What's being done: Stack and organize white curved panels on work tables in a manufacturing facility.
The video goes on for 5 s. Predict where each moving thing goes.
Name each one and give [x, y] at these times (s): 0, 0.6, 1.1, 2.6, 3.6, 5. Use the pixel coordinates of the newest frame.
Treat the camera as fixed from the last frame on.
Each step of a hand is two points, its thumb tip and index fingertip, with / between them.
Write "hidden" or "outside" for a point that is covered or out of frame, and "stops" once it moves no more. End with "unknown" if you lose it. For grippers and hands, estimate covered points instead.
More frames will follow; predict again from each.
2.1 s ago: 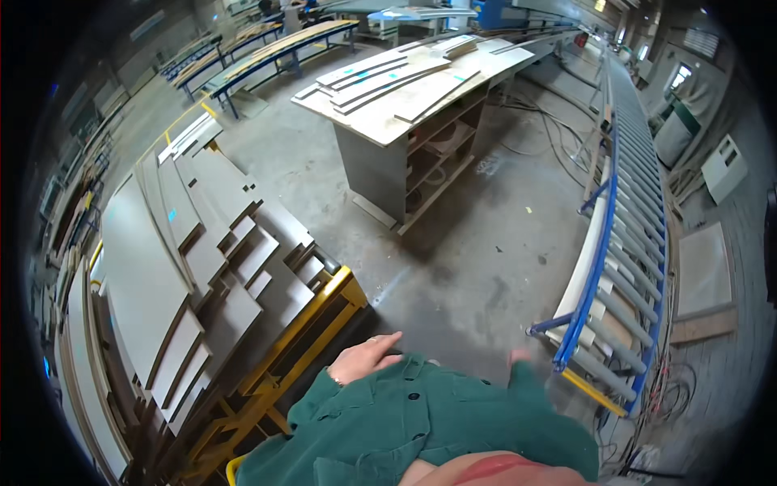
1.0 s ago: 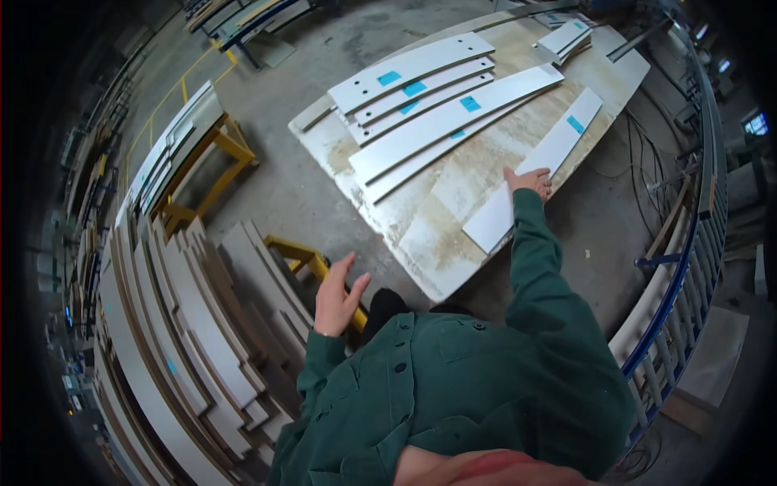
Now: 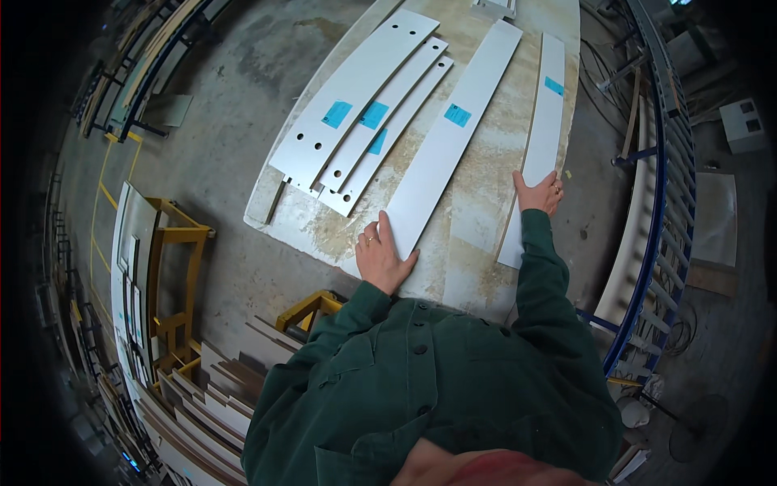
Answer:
long white panel with blue label: [452, 130] [447, 134] [438, 142] [435, 147] [446, 140] [450, 143]
left hand: [414, 253]/[381, 214] [461, 122]/[436, 106] [457, 122]/[440, 115] [444, 120]/[436, 112] [452, 121]/[436, 115] [446, 117]/[434, 120]

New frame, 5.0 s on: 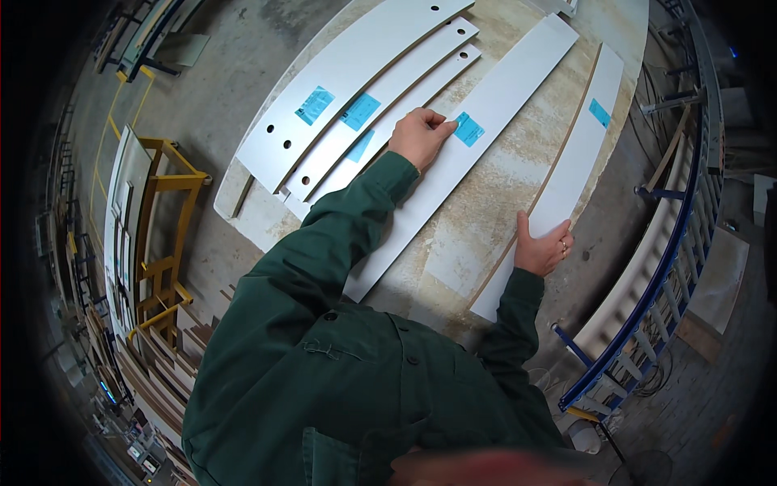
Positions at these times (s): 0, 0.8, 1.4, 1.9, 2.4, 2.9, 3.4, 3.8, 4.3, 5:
narrow white panel with blue label: [569, 177] [569, 177] [566, 185] [565, 208] [566, 189] [578, 147] [594, 105] [602, 79] [606, 72] [604, 72]
long white panel with blue label: [459, 146] [458, 145] [454, 129] [434, 122] stops
left hand: [453, 126]/[439, 125] [454, 126]/[440, 124] [471, 173]/[461, 149] [539, 267]/[517, 235] [543, 243]/[519, 217] [588, 171]/[576, 137] [596, 129]/[583, 94] [608, 101]/[589, 73] [610, 92]/[596, 72] [610, 92]/[598, 70]
right hand: [523, 216]/[570, 221] [524, 216]/[570, 221] [526, 212]/[570, 220] [546, 314]/[556, 306] [553, 302]/[553, 296] [628, 163]/[624, 157] [617, 52]/[611, 45] [620, 55]/[602, 26] [623, 49]/[610, 28] unknown

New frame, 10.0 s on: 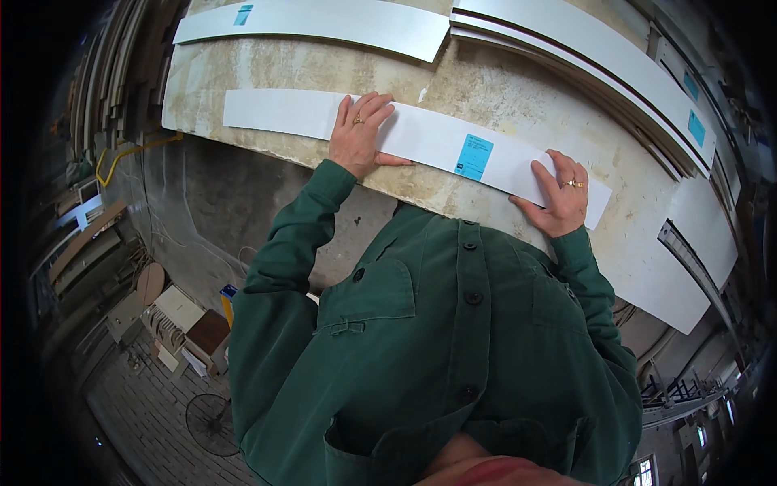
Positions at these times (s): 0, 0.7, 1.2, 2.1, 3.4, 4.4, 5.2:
narrow white panel with blue label: hidden [424, 136] [421, 135] [400, 128] stops

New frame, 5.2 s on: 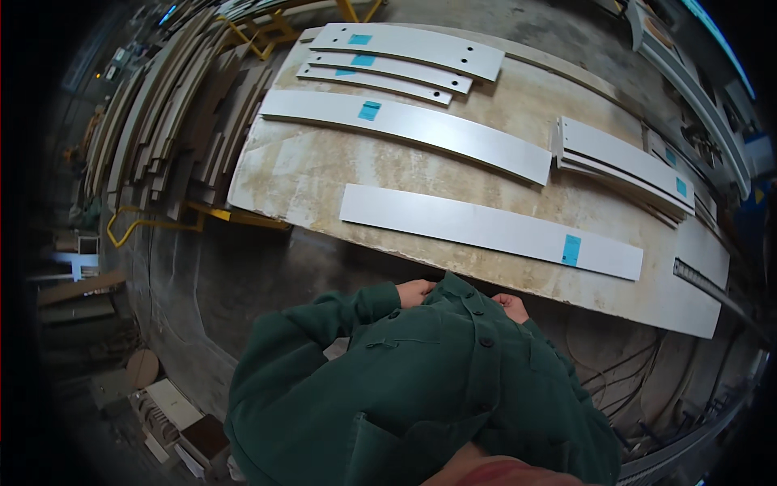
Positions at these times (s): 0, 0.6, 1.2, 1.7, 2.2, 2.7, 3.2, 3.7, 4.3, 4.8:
wide white panel with four holes: [410, 45] [410, 45] [410, 45] [410, 45] [410, 45] [410, 45] [410, 45] [412, 53] [393, 79] [408, 151]
left hand: [438, 301]/[442, 293] [435, 289]/[434, 296] [443, 301]/[435, 308] [399, 272]/[406, 268] [343, 271]/[350, 273] [296, 321]/[302, 325] [282, 49]/[290, 53] [322, 38]/[323, 46] [294, 64]/[299, 65] [306, 113]/[311, 114]
right hand: [487, 306]/[488, 305] [504, 305]/[497, 306] [494, 308]/[496, 309] [442, 286]/[439, 288] [421, 302]/[415, 296] [441, 357]/[439, 351] [514, 114]/[508, 123] [521, 82]/[521, 88] [535, 126]/[540, 127] [553, 216]/[557, 218]

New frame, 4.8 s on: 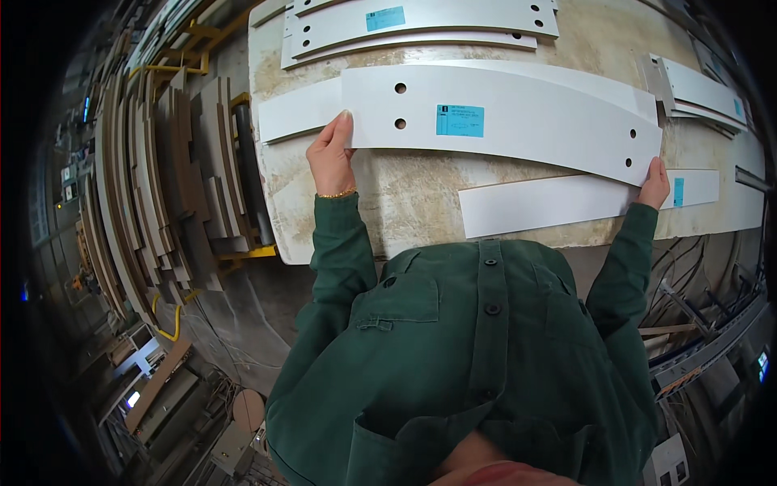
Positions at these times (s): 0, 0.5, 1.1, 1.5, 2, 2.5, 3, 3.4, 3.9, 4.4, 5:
left hand: [345, 117]/[347, 113] [348, 120]/[348, 116] [348, 121]/[349, 117] [349, 123]/[350, 119] [351, 124]/[352, 120] stops

